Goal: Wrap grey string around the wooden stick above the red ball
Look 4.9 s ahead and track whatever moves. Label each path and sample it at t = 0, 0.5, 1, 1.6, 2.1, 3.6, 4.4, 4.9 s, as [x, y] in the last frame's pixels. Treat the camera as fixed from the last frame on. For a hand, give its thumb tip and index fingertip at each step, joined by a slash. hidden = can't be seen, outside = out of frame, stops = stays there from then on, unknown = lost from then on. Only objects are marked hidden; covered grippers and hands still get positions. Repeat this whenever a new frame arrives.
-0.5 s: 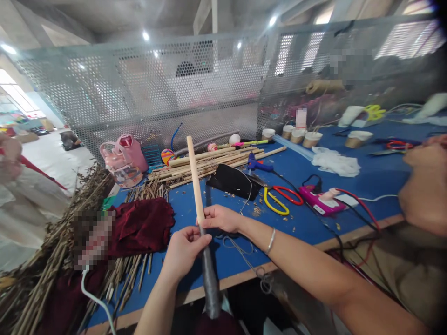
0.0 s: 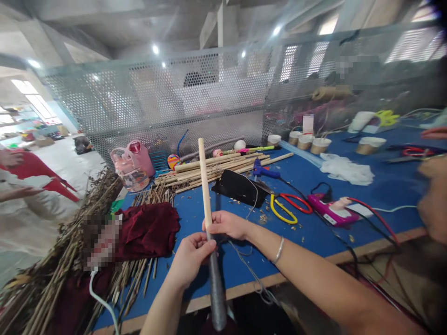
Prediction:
wooden stick with grey wrapping and dark red ball: [210, 236] [209, 233] [208, 233] [208, 237] [207, 240] [151, 244] [204, 242] [205, 234]
grey string: [248, 267] [242, 261] [239, 261] [240, 267] [240, 269] hidden [281, 288] [254, 259]
left hand: [218, 240]/[215, 245] [217, 240]/[216, 243] [219, 241]/[211, 245] [219, 247]/[208, 250] [216, 244]/[209, 248] [162, 239]/[167, 241] [205, 234]/[208, 232] [204, 216]/[205, 225]

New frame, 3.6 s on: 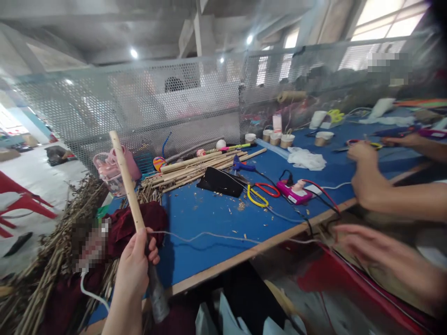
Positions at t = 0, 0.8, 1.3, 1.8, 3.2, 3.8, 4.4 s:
wooden stick with grey wrapping and dark red ball: [141, 233] [190, 227] [190, 221] stops
grey string: hidden [249, 250] [230, 233] [229, 227] stops
left hand: [151, 227]/[156, 230] [190, 220]/[193, 219] [189, 206]/[191, 215] [191, 196]/[192, 197] [193, 201]/[193, 202] [190, 200]/[188, 194] [192, 202]/[190, 196]

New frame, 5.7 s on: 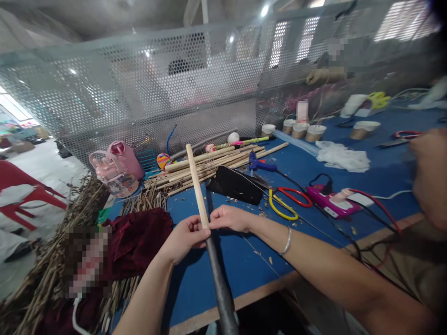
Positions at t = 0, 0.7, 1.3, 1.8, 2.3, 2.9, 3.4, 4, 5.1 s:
wooden stick with grey wrapping and dark red ball: [209, 240] [207, 236] [206, 236] [204, 240] [202, 243] [205, 245] [204, 251] [204, 245] [204, 237]
grey string: [258, 253] [242, 248] [251, 257] [252, 261] [252, 262] [250, 270] [256, 274] [253, 269] [253, 263]
left hand: [213, 233]/[212, 224] [213, 226]/[210, 224] [210, 228]/[209, 222] [201, 212]/[201, 218] [205, 220]/[206, 221] [204, 220]/[205, 206] [204, 222]/[203, 215] [208, 223]/[205, 218] [207, 223]/[203, 220]
right hand: [208, 228]/[218, 229] [208, 210]/[209, 193] [201, 229]/[203, 222] [198, 234]/[208, 234] [202, 238]/[209, 233] [201, 235]/[207, 238] [201, 246]/[204, 246] [204, 244]/[210, 240] [202, 238]/[210, 237]

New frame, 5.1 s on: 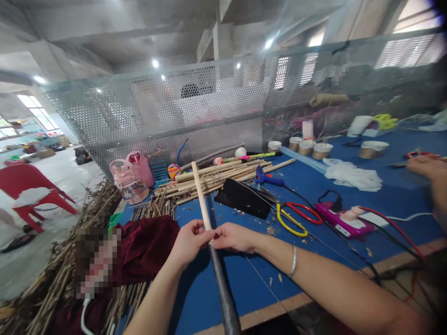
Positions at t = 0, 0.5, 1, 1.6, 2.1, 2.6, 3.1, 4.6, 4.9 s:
wooden stick with grey wrapping and dark red ball: [212, 247] [210, 246] [212, 251] [212, 250] [212, 254] [212, 261] stops
left hand: [216, 233]/[211, 230] [216, 232]/[211, 231] [213, 229]/[208, 219] [215, 230]/[212, 224] [211, 227]/[210, 226] [211, 228]/[207, 221] [211, 231]/[211, 225] [210, 227]/[207, 219] [211, 230]/[206, 220]

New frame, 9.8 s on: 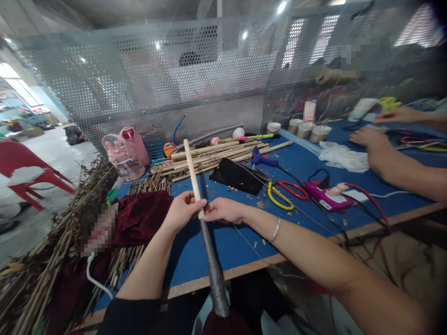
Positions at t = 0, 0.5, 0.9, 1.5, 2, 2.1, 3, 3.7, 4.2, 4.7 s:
grey string: [247, 244] [248, 243] [249, 245] [252, 248] [253, 246] [253, 246] [255, 245] [252, 242] [252, 240] [257, 253]
left hand: [206, 201]/[203, 198] [205, 200]/[202, 196] [205, 200]/[203, 190] [205, 201]/[205, 189] [207, 202]/[209, 191] [208, 203]/[207, 193] [210, 207]/[208, 189] [208, 205]/[207, 188] [208, 200]/[205, 186] [204, 227]/[216, 239]
right hand: [203, 219]/[209, 220] [203, 220]/[207, 221] [203, 224]/[201, 228] [206, 227]/[205, 226] [207, 229]/[205, 225] [206, 229]/[205, 226] [209, 232]/[205, 225] [210, 234]/[202, 227] [210, 232]/[207, 232] [208, 229]/[212, 227]

